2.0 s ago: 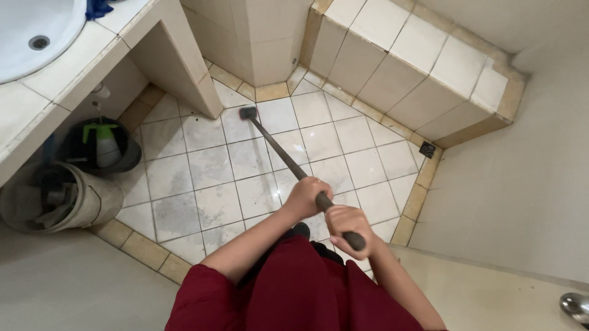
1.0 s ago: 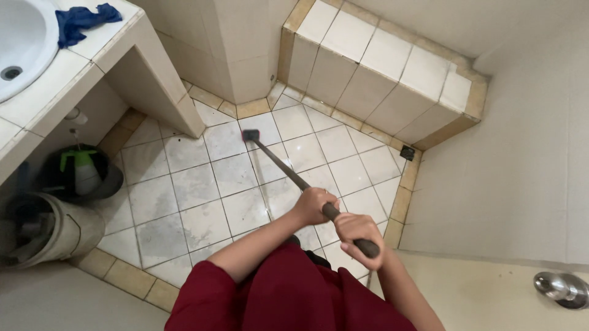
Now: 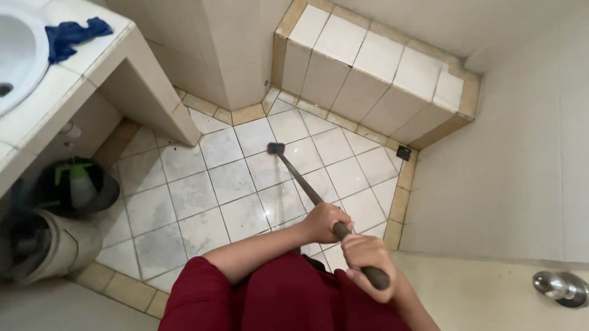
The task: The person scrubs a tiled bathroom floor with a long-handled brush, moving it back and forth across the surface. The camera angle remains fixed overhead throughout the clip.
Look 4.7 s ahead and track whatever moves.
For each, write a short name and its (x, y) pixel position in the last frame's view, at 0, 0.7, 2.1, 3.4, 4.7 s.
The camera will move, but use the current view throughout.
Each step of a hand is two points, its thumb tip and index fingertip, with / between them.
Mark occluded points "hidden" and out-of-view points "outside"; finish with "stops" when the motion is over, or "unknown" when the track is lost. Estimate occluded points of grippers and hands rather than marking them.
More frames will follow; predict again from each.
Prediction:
long-handled scrub brush: (309, 191) (324, 177) (322, 170) (329, 161) (316, 155)
left hand: (352, 223)/(337, 230) (355, 222)/(338, 229) (342, 223)/(335, 227) (355, 202)/(354, 210) (340, 185)/(328, 186)
right hand: (345, 271)/(362, 279) (337, 254)/(359, 265) (323, 240)/(340, 249) (347, 213)/(365, 227) (329, 196)/(347, 207)

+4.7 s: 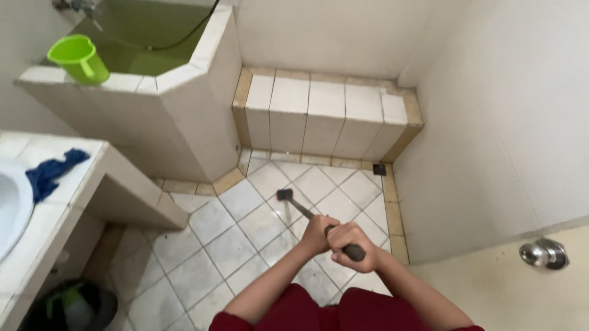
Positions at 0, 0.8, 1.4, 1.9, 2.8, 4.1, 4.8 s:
long-handled scrub brush: (308, 214) (318, 266) (314, 251) (311, 252) (301, 254) (271, 278) (263, 255)
left hand: (338, 232)/(328, 236) (359, 290)/(348, 298) (348, 277)/(336, 283) (351, 276)/(340, 285) (335, 278)/(335, 283) (327, 306)/(328, 312) (310, 269)/(301, 278)
right hand: (329, 254)/(348, 257) outside (330, 327)/outside (330, 330)/outside outside outside (292, 328)/outside

